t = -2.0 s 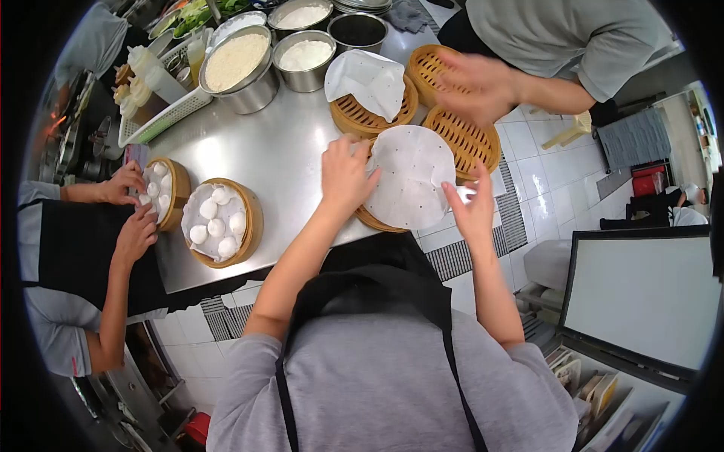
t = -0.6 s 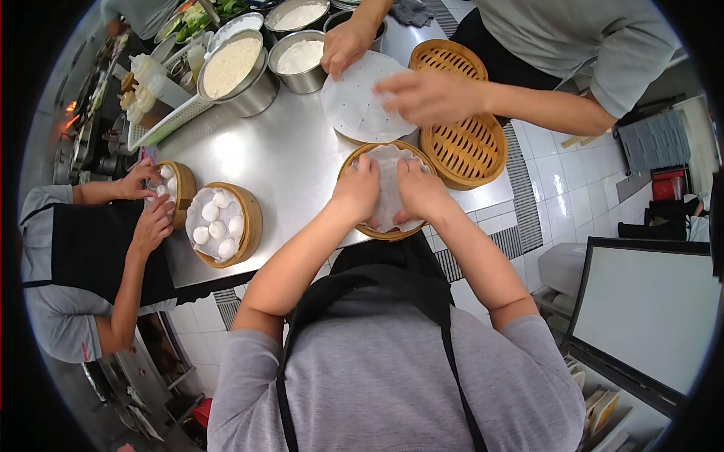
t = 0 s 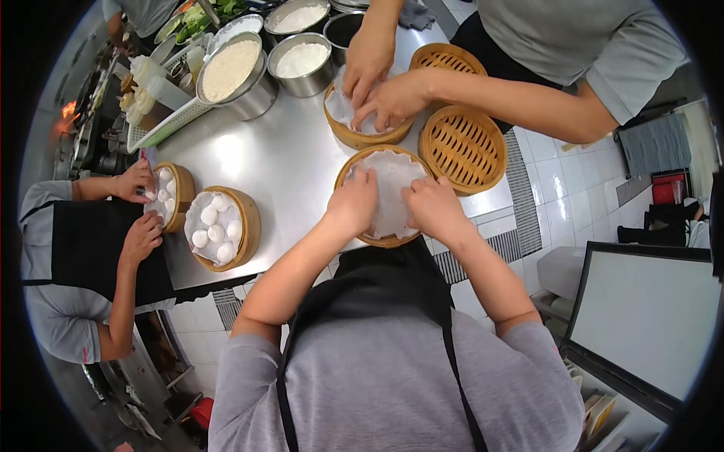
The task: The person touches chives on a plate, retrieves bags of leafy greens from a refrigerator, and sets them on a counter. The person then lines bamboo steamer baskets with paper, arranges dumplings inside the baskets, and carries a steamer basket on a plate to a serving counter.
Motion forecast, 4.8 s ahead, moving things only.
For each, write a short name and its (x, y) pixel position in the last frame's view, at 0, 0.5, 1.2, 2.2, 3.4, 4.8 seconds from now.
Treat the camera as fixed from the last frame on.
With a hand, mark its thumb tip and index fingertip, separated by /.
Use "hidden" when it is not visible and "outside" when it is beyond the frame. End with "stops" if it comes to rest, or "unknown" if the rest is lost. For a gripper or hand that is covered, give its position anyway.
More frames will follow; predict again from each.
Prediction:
bamboo steamer basket: (385, 195) (385, 195) (385, 195) (358, 190) (353, 193) (342, 171)
round white paper liner: (388, 194) (383, 195) (361, 190) (360, 185) (361, 183) (360, 155)
bamboo steamer basket: (368, 113) (368, 113) (368, 113) (368, 113) (368, 113) (270, 183)
left hand: (363, 219)/(367, 169) (349, 179)/(351, 170) (319, 177)/(318, 162) (301, 178)/(310, 169) (307, 195)/(309, 176) (238, 190)/(235, 186)
right hand: (413, 200)/(414, 198) (403, 195)/(403, 190) (368, 201)/(377, 204) (408, 182)/(404, 177) (412, 186)/(405, 175) (374, 203)/(383, 186)

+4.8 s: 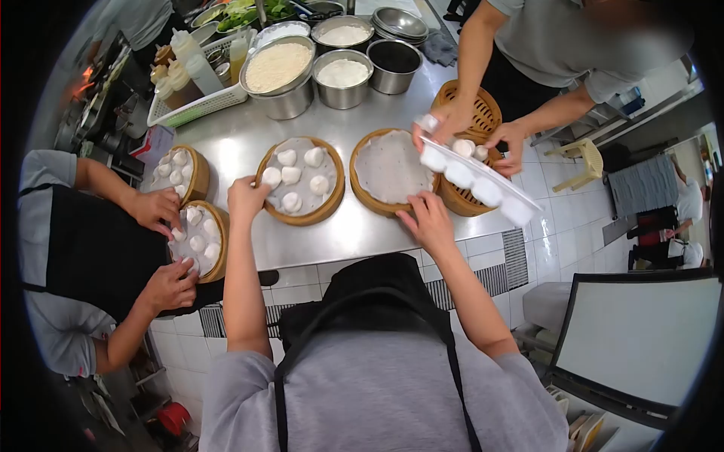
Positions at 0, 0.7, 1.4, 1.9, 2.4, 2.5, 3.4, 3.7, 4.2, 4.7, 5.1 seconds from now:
bamboo steamer basket: (393, 172) (352, 139) (352, 139) (352, 139) (352, 139) (352, 139) (352, 139) (352, 139) (352, 139) (372, 133) (372, 157)
round white paper liner: (393, 167) hidden hidden hidden (390, 137) (390, 137) (390, 137) (390, 137) (390, 137) (388, 134) (377, 155)
bamboo steamer basket: (301, 181) (332, 203) (332, 203) (332, 203) (332, 203) (332, 203) (332, 203) (332, 203) (323, 206) (233, 226) (213, 223)
white dumpling: (287, 157) (315, 178) (316, 178) (316, 180) (315, 181) (315, 181) (315, 181) (315, 181) (308, 185) (214, 211) hidden
white dumpling: (315, 157) (344, 177) hidden hidden (343, 181) (343, 181) (347, 183) (343, 182) (282, 192) (235, 202) hidden
white dumpling: (271, 177) hidden hidden hidden (298, 202) (297, 200) (302, 200) (304, 200) (297, 205) (209, 231) hidden
white dumpling: (291, 175) (306, 198) (304, 202) (304, 204) (328, 203) (328, 203) (332, 200) (330, 200) (318, 207) (229, 229) hidden
white dumpling: (319, 184) hidden hidden hidden (350, 209) (350, 213) (347, 217) (347, 217) (290, 227) (245, 235) hidden
white dumpling: (292, 201) (321, 226) (321, 226) (321, 226) (320, 223) (319, 221) (321, 226) (322, 228) (317, 231) (228, 249) hidden
left hand: (267, 183)/(261, 179) (297, 204)/(296, 184) (302, 208)/(303, 190) (304, 214)/(299, 197) (321, 227)/(316, 217) (322, 213)/(317, 205) (332, 207)/(327, 191) (294, 193)/(285, 180) (281, 198)/(279, 191) (196, 228)/(195, 221) (187, 215)/(179, 208)
right hand: (401, 211)/(412, 196) (330, 203)/(326, 189) (322, 190)/(327, 171) (314, 188)/(309, 175) (352, 216)/(354, 193) (353, 219)/(353, 199) (354, 190)/(347, 174) (353, 193)/(355, 178) (311, 205)/(311, 192) (360, 165)/(363, 150) (365, 196)/(362, 184)

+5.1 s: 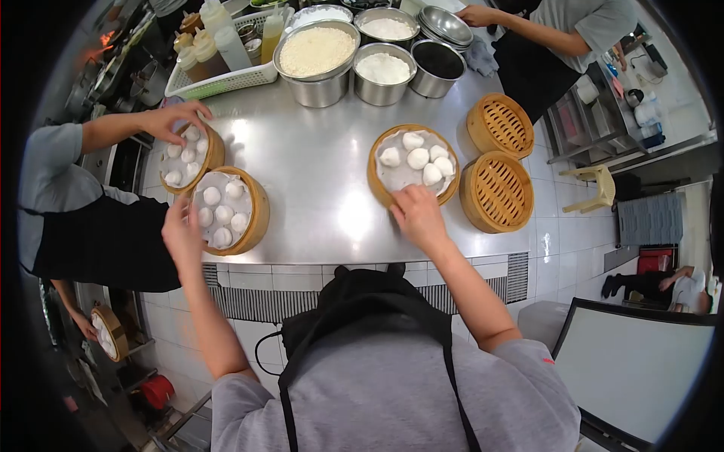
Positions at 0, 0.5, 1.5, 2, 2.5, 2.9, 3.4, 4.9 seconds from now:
bamboo steamer basket: (413, 166) (386, 200) stops
round white paper liner: (415, 163) (388, 200) stops
white dumpling: (413, 140) (378, 172) stops
white dumpling: (438, 153) (429, 162) (411, 182) (411, 181) (403, 178) (397, 175) (402, 179) (404, 179)
white dumpling: (417, 158) (387, 193) (386, 202) stops
white dumpling: (390, 157) (363, 194) (363, 204) (362, 209) (362, 209) hidden hidden (363, 203)
white dumpling: (431, 174) (383, 212) (394, 223) (401, 226) stops
white dumpling: (445, 166) (436, 178) (416, 206) stops
left hand: (201, 201)/(192, 192) (358, 199)/(359, 181) (368, 195)/(376, 184) (375, 176)/(383, 169) (381, 184)/(388, 166) (380, 197)/(382, 179) (385, 214)/(388, 196) (361, 203)/(362, 192)
right hand: (397, 204)/(395, 191) (394, 198)/(395, 183) (395, 220)/(396, 206) (406, 194)/(399, 171) (409, 186)/(411, 178) (405, 185)/(405, 174) (412, 187)/(412, 176) (410, 209)/(407, 194)

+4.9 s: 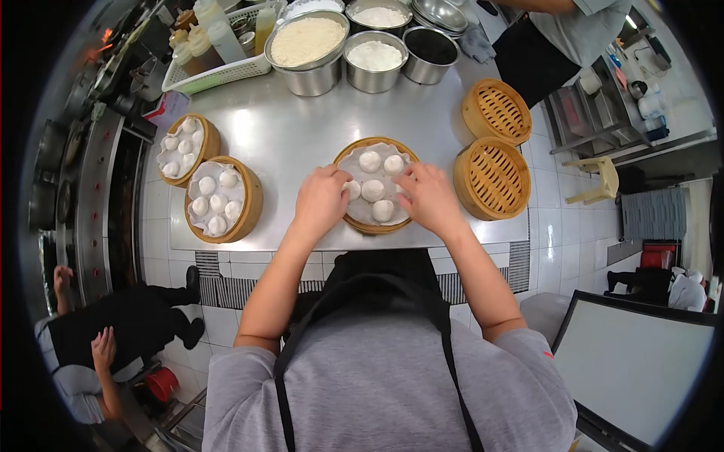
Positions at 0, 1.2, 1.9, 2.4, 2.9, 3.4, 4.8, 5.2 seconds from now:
bamboo steamer basket: (377, 185) (377, 185) (377, 185) (300, 176) (210, 180) stops
round white paper liner: (377, 184) (377, 184) (377, 185) (300, 175) (203, 178) stops
round white paper liner: hidden hidden hidden hidden outside outside (505, 178) (507, 176)
white dumpling: (370, 160) (370, 160) (367, 161) (285, 157) hidden hidden hidden hidden
white dumpling: (394, 164) (394, 164) (396, 163) (311, 152) hidden hidden hidden hidden
white dumpling: (372, 190) (385, 188) (378, 183) (297, 175) hidden hidden hidden hidden
white dumpling: (352, 189) hidden (350, 190) (275, 188) hidden hidden hidden hidden
white dumpling: (384, 209) (384, 209) (379, 213) (301, 200) hidden hidden hidden hidden
white dumpling: (403, 186) (404, 194) (407, 192) (326, 175) hidden hidden hidden hidden
left hand: (349, 189)/(351, 178) (379, 191)/(381, 174) (338, 158)/(338, 144) (257, 163)/(260, 155) (171, 186)/(173, 183) (397, 146)/(396, 136) (480, 186)/(487, 165) (492, 194)/(495, 177)
right hand: (400, 194)/(396, 179) (399, 170)/(392, 157) (424, 173)/(423, 164) (372, 188)/(365, 180) (446, 183)/(445, 178) (530, 201)/(530, 201) (504, 191)/(506, 163) (510, 202)/(514, 186)

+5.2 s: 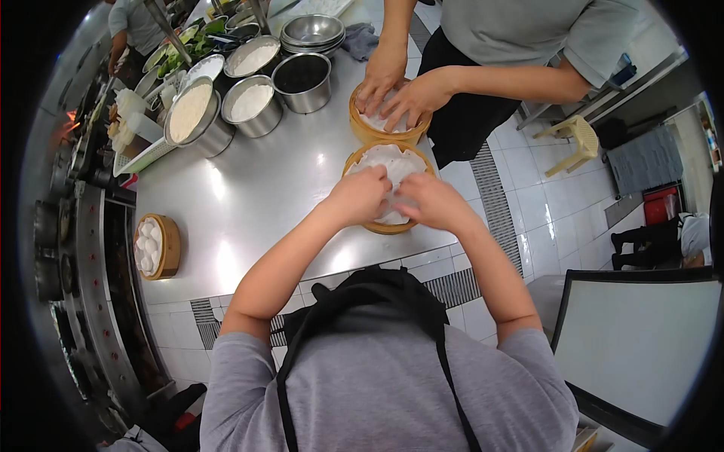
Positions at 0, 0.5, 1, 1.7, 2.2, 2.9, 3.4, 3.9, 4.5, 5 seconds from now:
left hand: (378, 207)/(380, 187) (364, 229)/(363, 217) (367, 246)/(369, 221) (355, 198)/(350, 196) (351, 182)/(352, 176) (324, 182)/(328, 176) (247, 240)/(251, 234) (240, 243)/(246, 235) (306, 221)/(313, 216) (304, 215)/(311, 209)
right hand: (399, 211)/(404, 191) (393, 236)/(402, 220) (408, 219)/(418, 209) (395, 238)/(399, 219) (392, 175)/(399, 165) (446, 188)/(438, 186) (373, 265)/(373, 263) (313, 290)/(315, 286) (390, 283)/(390, 280) (416, 252)/(420, 246)

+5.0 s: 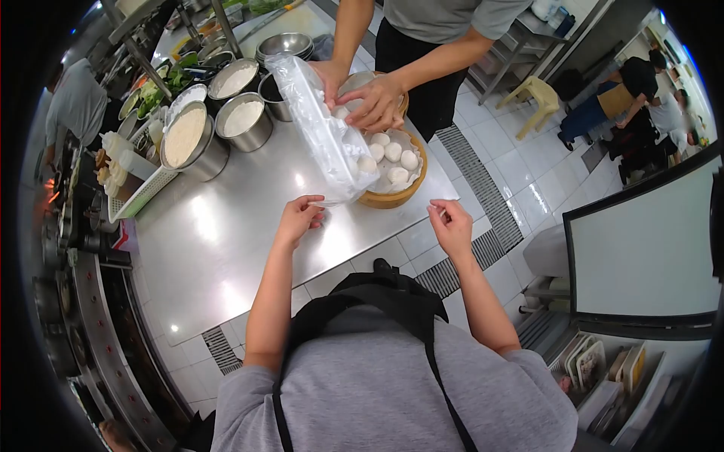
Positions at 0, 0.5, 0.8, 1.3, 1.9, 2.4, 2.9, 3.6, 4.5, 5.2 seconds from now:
white dumpling: hidden (392, 151) (392, 151) (392, 151) (392, 152) (390, 158) hidden hidden (384, 165) (383, 163)
left hand: (319, 203)/(323, 197) (308, 205)/(310, 202) (321, 193)/(321, 187) (375, 157)/(370, 144) (375, 156)/(374, 145) (370, 174)/(356, 164) (369, 177)/(363, 159) (362, 149)/(369, 137) (358, 130)/(364, 127) (389, 165)/(388, 153)
right hand: (431, 204)/(433, 199) (434, 185)/(440, 185) (435, 176)/(440, 176) (389, 181)/(396, 169) (395, 153)/(400, 137) (390, 157)/(396, 145) (382, 140)/(379, 131) (389, 167)/(376, 157) (388, 159)/(386, 146) (402, 165)/(403, 155)

